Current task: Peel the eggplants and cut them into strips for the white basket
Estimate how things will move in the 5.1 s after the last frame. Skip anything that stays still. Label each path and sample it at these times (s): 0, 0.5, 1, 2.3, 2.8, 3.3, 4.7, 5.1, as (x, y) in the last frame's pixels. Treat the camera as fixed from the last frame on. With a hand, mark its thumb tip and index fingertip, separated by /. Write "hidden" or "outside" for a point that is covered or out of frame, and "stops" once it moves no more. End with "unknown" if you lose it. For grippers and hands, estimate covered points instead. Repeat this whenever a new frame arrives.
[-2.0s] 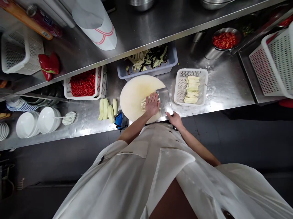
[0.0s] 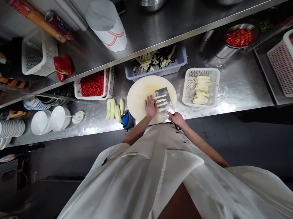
steel cleaver with black handle: (164, 102) (163, 103) (162, 105) (155, 108) (154, 115) (171, 105) (182, 105) (177, 98)
left hand: (155, 103)/(156, 101) (153, 103)/(153, 97) (154, 103)/(151, 96) (157, 105)/(153, 96) (159, 101)/(157, 99) (151, 61)/(146, 64) (161, 108)/(163, 97) (164, 101)/(161, 94)
right hand: (168, 112)/(171, 119) (166, 115)/(170, 122) (167, 117)/(170, 123) (159, 119)/(162, 126) (159, 122)/(165, 127) (180, 119)/(185, 124) (187, 121)/(189, 124) (183, 115)/(185, 116)

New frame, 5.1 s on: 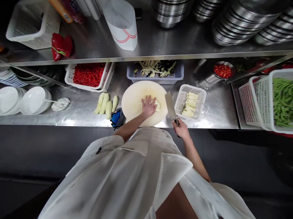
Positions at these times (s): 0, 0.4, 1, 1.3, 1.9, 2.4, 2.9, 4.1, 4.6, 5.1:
steel cleaver with black handle: (170, 106) (158, 103) (157, 101) (157, 94) (156, 97) (144, 105) (145, 96) (180, 115) (217, 129) (213, 108)
bunch of peeled eggplant strips: (152, 106) (152, 105) (152, 104) (150, 105) (146, 105) (149, 104) (149, 104) (174, 96) (196, 95) (199, 95)
left hand: (157, 106)/(157, 99) (149, 108)/(149, 100) (153, 108)/(151, 99) (148, 107)/(147, 99) (140, 109)/(141, 103) (143, 109)/(145, 108) (141, 102)/(142, 100) (176, 100)/(173, 94) (196, 95)/(195, 90) (198, 91)/(194, 88)
right hand: (172, 122)/(174, 124) (162, 117)/(163, 115) (159, 114)/(160, 114) (160, 107)/(161, 106) (159, 110)/(160, 110) (147, 118)/(148, 118) (147, 111)/(149, 113) (188, 126)/(186, 129) (219, 143)/(216, 148) (209, 120)/(210, 122)

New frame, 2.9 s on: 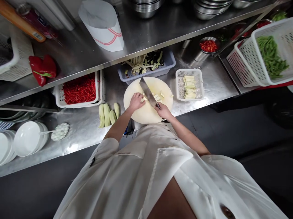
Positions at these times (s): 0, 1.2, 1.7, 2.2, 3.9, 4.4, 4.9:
steel cleaver with black handle: (148, 92) (189, 100) (225, 101) (214, 83) (163, 99) hidden hidden
bunch of peeled eggplant strips: (154, 98) (176, 84) (193, 76) (195, 76) hidden hidden hidden
peeled eggplant: (113, 117) (113, 117) (113, 117) (113, 117) (113, 117) (114, 119) (125, 103)
left hand: (144, 101)/(144, 99) (179, 86)/(174, 82) (193, 76)/(190, 73) (194, 73)/(188, 72) (128, 78)/(129, 77) (118, 122)/(113, 120) (125, 111)/(121, 103)
right hand: (155, 107)/(157, 108) (201, 107)/(199, 111) (233, 113)/(231, 118) (215, 95)/(216, 97) (169, 113)/(175, 114) unknown

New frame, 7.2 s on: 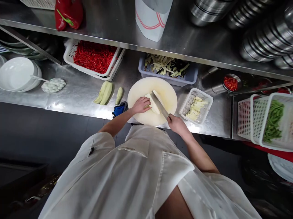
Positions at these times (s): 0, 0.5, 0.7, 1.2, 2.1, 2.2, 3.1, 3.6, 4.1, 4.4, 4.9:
steel cleaver with black handle: (160, 105) (152, 100) (157, 106) (172, 102) (166, 104) (170, 110) (163, 109) (180, 108) (184, 109) (183, 109) (180, 109)
peeled eggplant: (156, 103) (155, 100) (155, 100) (157, 101) (157, 101) (157, 100) (161, 101) (167, 104) (166, 104) (165, 104) (163, 105)
left hand: (151, 108)/(151, 105) (151, 109)/(152, 105) (151, 108)/(151, 105) (157, 106)/(158, 103) (160, 104)/(160, 100) (159, 104)/(160, 100) (160, 107)/(164, 97) (169, 107)/(167, 98) (169, 102)/(169, 101) (169, 104)/(170, 101) (170, 104)/(171, 97)
right hand: (169, 118)/(169, 120) (160, 110)/(160, 112) (165, 116)/(166, 120) (182, 117)/(182, 119) (173, 115)/(174, 118) (178, 123)/(179, 126) (163, 118)/(163, 122) (182, 119)/(183, 123) (185, 119)/(184, 123) (183, 118)/(183, 122) (181, 117)/(180, 121)

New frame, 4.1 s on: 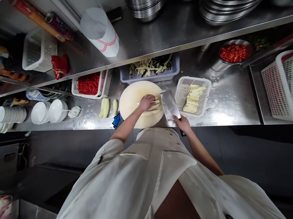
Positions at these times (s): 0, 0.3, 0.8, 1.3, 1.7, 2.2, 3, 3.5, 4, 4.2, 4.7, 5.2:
steel cleaver with black handle: (170, 105) (168, 106) (166, 106) (165, 104) (164, 106) (162, 103) (160, 104) (157, 104) (156, 104) (156, 104) (152, 107) (150, 112)
left hand: (155, 103)/(156, 101) (155, 104)/(156, 101) (155, 104)/(155, 97) (155, 104)/(156, 99) (155, 104)/(156, 99) (155, 103)/(154, 97) (153, 103)/(152, 98) (153, 103)/(152, 98) (147, 107)/(145, 99) (147, 107)/(145, 99) (147, 107)/(145, 99) (144, 107)/(140, 99)
right hand: (173, 116)/(175, 120) (170, 116)/(173, 120) (168, 115)/(171, 119) (167, 114)/(169, 118) (166, 115)/(168, 119) (163, 114)/(166, 118) (161, 113)/(163, 118) (158, 114)/(161, 119) unknown

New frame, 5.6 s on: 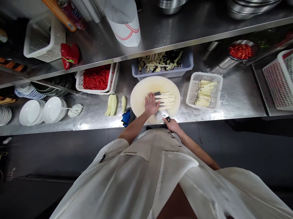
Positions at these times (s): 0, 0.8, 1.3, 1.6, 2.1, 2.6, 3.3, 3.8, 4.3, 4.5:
steel cleaver with black handle: (160, 106) (162, 120) (170, 103) (190, 106) (178, 100) (177, 99) (174, 101) (169, 99) (166, 101) (166, 104)
left hand: (159, 102)/(154, 94) (165, 113)/(159, 101) (168, 87)/(166, 79) (160, 79)/(159, 75) (168, 106)/(163, 96) (167, 104)/(162, 95) unknown
right hand: (163, 119)/(168, 127) (166, 126)/(170, 128) (179, 116)/(182, 119) (196, 120)/(198, 127) (183, 112)/(186, 119) (180, 113)/(184, 121) (176, 113)/(179, 121) (173, 112)/(176, 120) (170, 114)/(174, 122) (169, 115)/(172, 124)

